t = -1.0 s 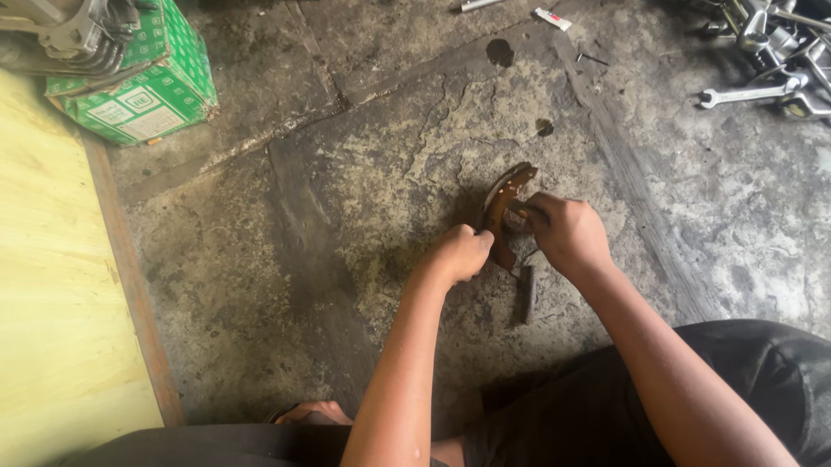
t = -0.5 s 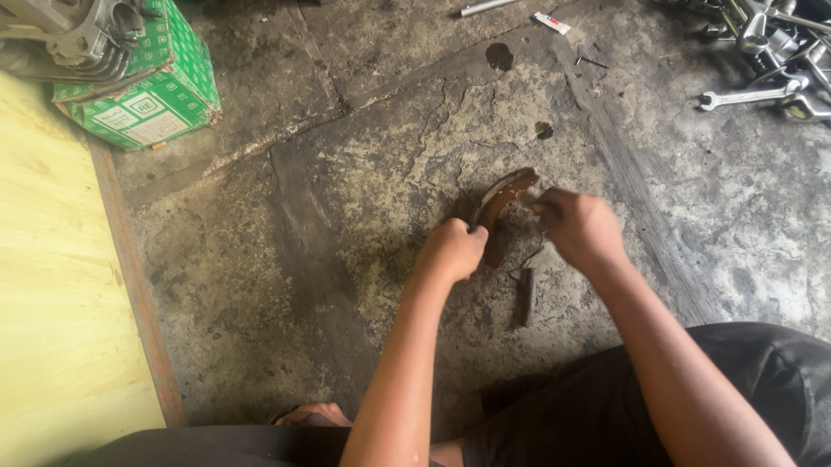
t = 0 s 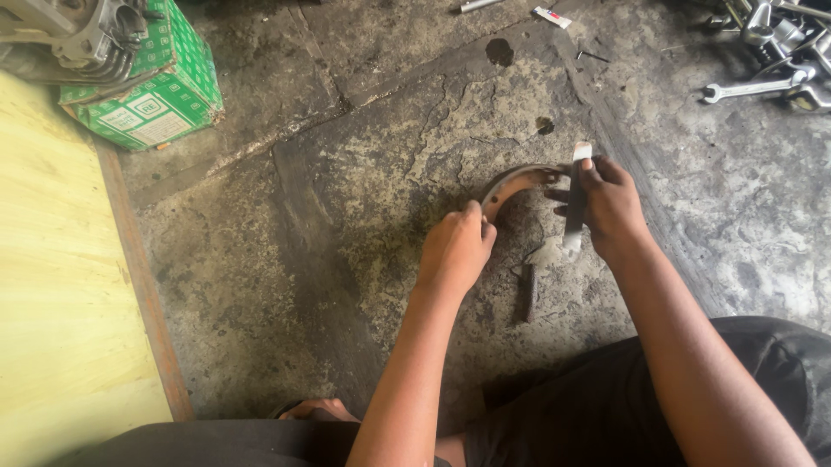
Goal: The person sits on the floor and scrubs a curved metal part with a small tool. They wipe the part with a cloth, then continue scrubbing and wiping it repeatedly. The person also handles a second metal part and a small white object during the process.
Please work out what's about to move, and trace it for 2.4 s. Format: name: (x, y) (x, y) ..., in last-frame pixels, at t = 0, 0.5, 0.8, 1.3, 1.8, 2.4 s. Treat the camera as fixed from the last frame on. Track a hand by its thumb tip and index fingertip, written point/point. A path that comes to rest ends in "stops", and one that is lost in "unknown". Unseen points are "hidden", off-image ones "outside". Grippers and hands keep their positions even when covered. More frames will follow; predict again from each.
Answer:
curved rusty brake shoe: (512, 183) (520, 156) (517, 161) (513, 182) (507, 185) (500, 191)
flat metal scraper blade: (576, 197) (585, 167) (580, 169) (569, 157) (552, 174) (539, 201)
left hand: (487, 224)/(480, 224) (486, 209)/(482, 210) (483, 209)/(476, 195) (483, 215)/(478, 194) (473, 217)/(476, 194) (462, 216)/(467, 180)
right hand: (589, 162)/(579, 156) (609, 129)/(587, 129) (600, 133)/(579, 137) (568, 146)/(560, 151) (509, 195)/(538, 148) (522, 212)/(540, 180)

